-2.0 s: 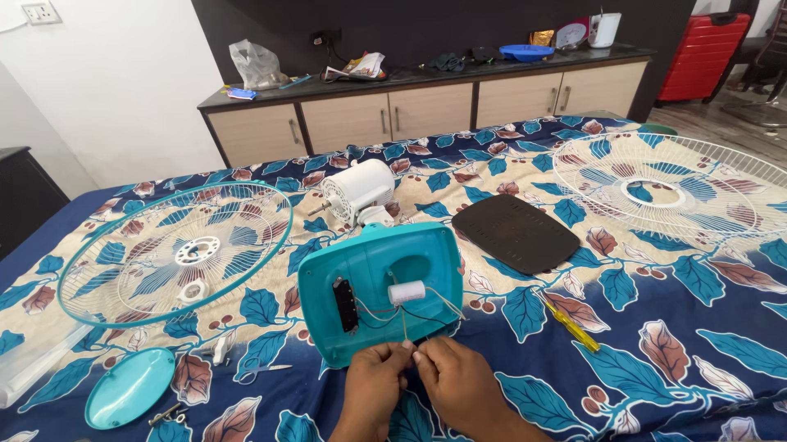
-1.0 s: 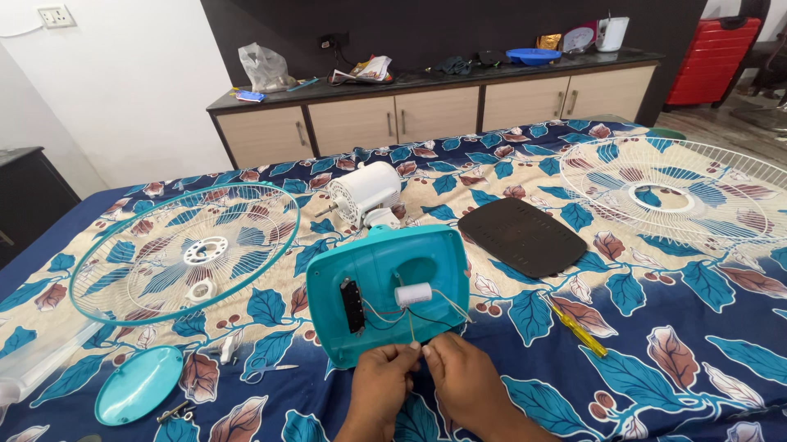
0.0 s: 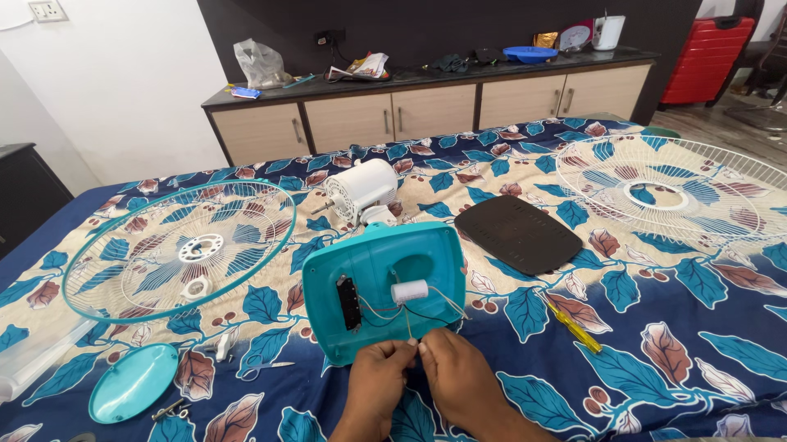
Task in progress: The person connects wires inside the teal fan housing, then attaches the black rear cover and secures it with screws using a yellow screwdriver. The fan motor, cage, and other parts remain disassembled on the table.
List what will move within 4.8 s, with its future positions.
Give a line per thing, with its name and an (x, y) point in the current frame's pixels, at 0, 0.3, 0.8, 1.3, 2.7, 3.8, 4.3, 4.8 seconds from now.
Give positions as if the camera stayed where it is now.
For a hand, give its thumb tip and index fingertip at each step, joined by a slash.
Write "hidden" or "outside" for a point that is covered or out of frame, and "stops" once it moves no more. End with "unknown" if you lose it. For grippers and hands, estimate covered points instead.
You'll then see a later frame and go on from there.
thin fan wires: (409, 334) (410, 332) (411, 332) (411, 330) (376, 312) (364, 299) stops
left hand: (413, 341)/(418, 359) (411, 341)/(418, 354) (414, 340)/(417, 356) (411, 338)/(417, 354) (380, 323)/(390, 333) (352, 307)/(321, 276) (374, 303)/(363, 295) (363, 296)/(358, 307)
right hand: (421, 348)/(429, 352) (433, 344)/(436, 334) (423, 349)/(429, 348) (430, 361)/(433, 341) (388, 322)/(383, 307) (365, 296)/(367, 291) (371, 302)/(372, 295) (371, 306)/(373, 300)

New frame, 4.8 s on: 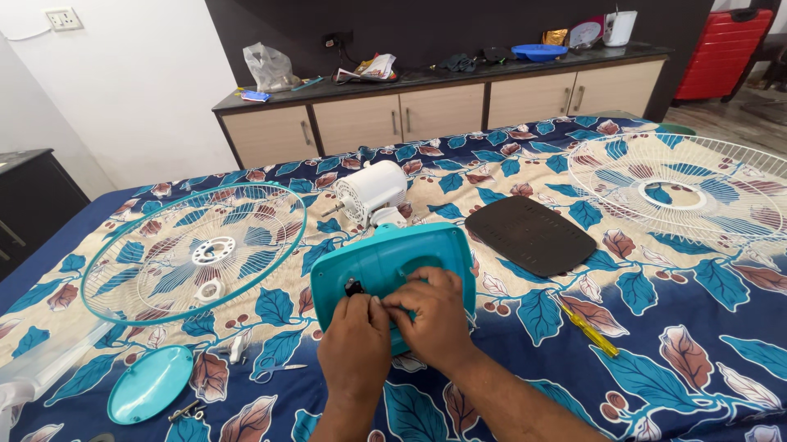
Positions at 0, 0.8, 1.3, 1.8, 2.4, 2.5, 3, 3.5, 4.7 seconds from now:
thin fan wires: (382, 303) (378, 308) (382, 308) (381, 311) (379, 308) (381, 310) (382, 319) (406, 328) (420, 335)
left hand: (377, 299)/(371, 310) (378, 309)/(374, 308) (377, 304)/(373, 315) (357, 302)/(366, 331) (363, 321)/(344, 304) (365, 321)/(349, 306) (382, 327)/(375, 320) (396, 346)/(392, 342) (427, 345)/(431, 354)
right hand: (385, 309)/(387, 303) (384, 312)/(387, 306) (385, 319)/(385, 316) (383, 310)/(386, 304) (385, 299)/(384, 300) (385, 302)/(385, 302) (388, 322)/(390, 320) (414, 335)/(407, 343) (437, 376)/(432, 359)

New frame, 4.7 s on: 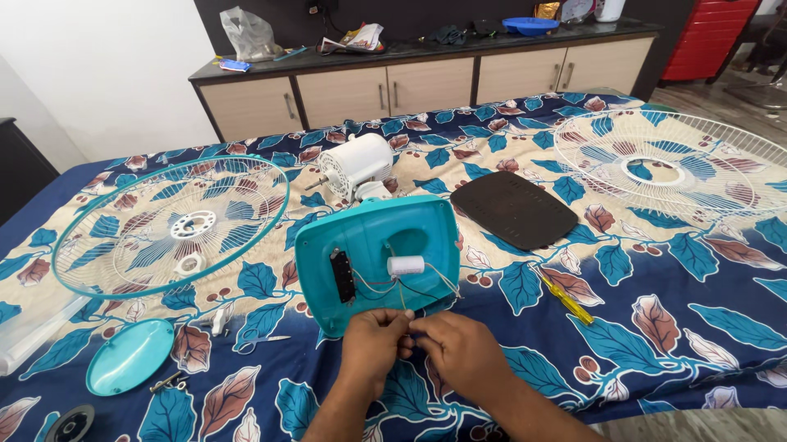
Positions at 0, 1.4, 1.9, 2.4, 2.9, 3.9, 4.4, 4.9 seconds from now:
left hand: (410, 313)/(414, 322) (415, 310)/(418, 327) (420, 308)/(426, 325) (421, 308)/(422, 327) (421, 309)/(423, 329) (419, 310)/(424, 328) (399, 330)/(391, 336) (247, 348)/(253, 331)
right hand: (419, 342)/(414, 325) (420, 325)/(422, 316) (428, 309)/(435, 316) (442, 302)/(442, 294) (430, 313)/(435, 311) (429, 317)/(432, 316) (469, 293)/(463, 318) (445, 301)/(459, 330)

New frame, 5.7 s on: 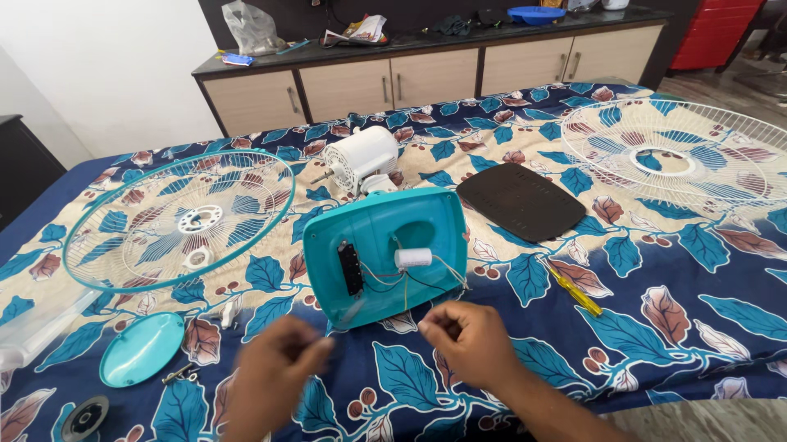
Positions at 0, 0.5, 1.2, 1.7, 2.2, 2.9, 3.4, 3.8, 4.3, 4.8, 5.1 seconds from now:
small blue-handled scissors: (364, 331) (432, 329) (444, 322) (442, 334) (433, 333) (431, 333) (508, 295) (509, 300) (511, 307) (512, 313) (512, 313)
left hand: (328, 342)/(317, 347) (432, 356)/(424, 351) (399, 304)/(411, 305) (422, 297)/(420, 299) (426, 295)/(423, 299) (428, 295)/(426, 299) (425, 296)/(425, 300) (423, 297)/(424, 301) (419, 295)/(425, 298) stops
right hand: (425, 326)/(427, 331) (434, 344)/(422, 324) (446, 331)/(434, 329) (432, 352)/(434, 360) (424, 346)/(426, 352) (424, 346)/(425, 350) (511, 318)/(519, 310) (471, 316)/(470, 288) (434, 299)/(440, 300) (442, 293)/(444, 291) (429, 309)/(429, 299)

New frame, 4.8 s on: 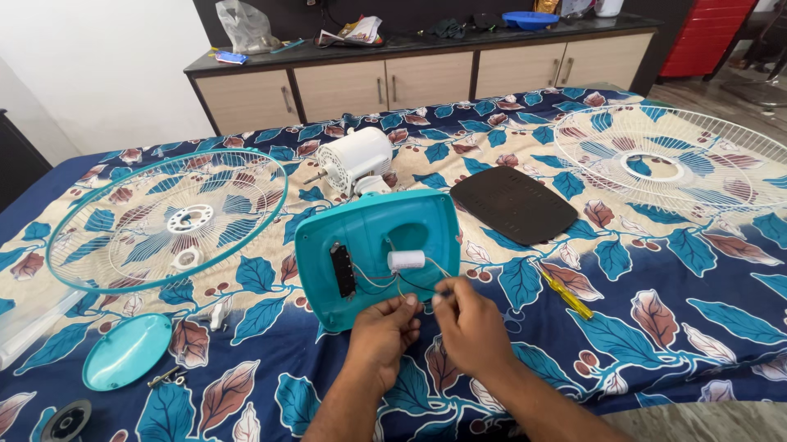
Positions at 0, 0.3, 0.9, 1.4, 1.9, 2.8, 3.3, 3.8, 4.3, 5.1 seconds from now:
thin fan wires: (402, 290) (403, 289) (393, 285) (373, 285) (360, 279) (353, 278) (363, 271) (357, 283) (361, 286) (364, 287)
left hand: (412, 298)/(418, 302) (412, 299)/(417, 303) (389, 298)/(389, 298) (376, 294)/(381, 297) (364, 306)/(338, 298) (342, 280)/(324, 263) (364, 280)/(358, 261) (353, 285)/(358, 297) (367, 307)/(357, 292) (359, 306)/(360, 292)
right hand: (438, 297)/(440, 295) (426, 313)/(426, 303) (412, 284)/(416, 288) (391, 295)/(380, 283) (372, 268)/(369, 262) (354, 264)/(357, 265) (368, 277)/(367, 273) (364, 289)/(368, 285) (367, 298)/(374, 295) (371, 298)/(377, 296)

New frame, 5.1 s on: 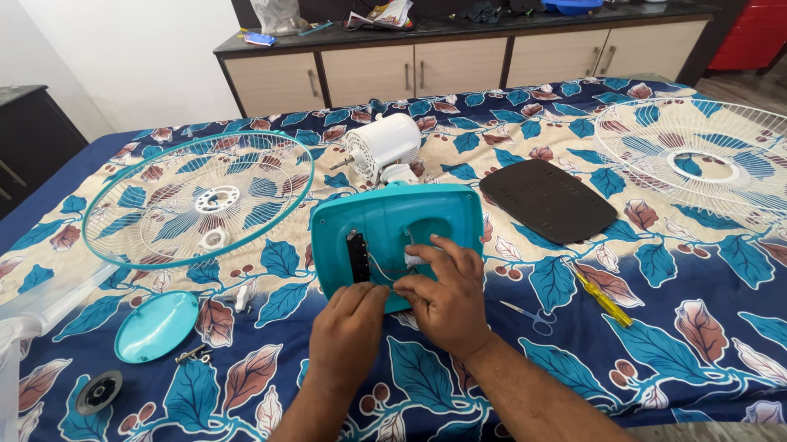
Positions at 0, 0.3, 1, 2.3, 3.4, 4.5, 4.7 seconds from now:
left hand: (381, 301)/(383, 286) (360, 289)/(384, 306) (376, 312)/(385, 296) (386, 306)/(384, 301) (390, 302)/(383, 304) (390, 303)/(381, 305) (388, 308)/(373, 305)

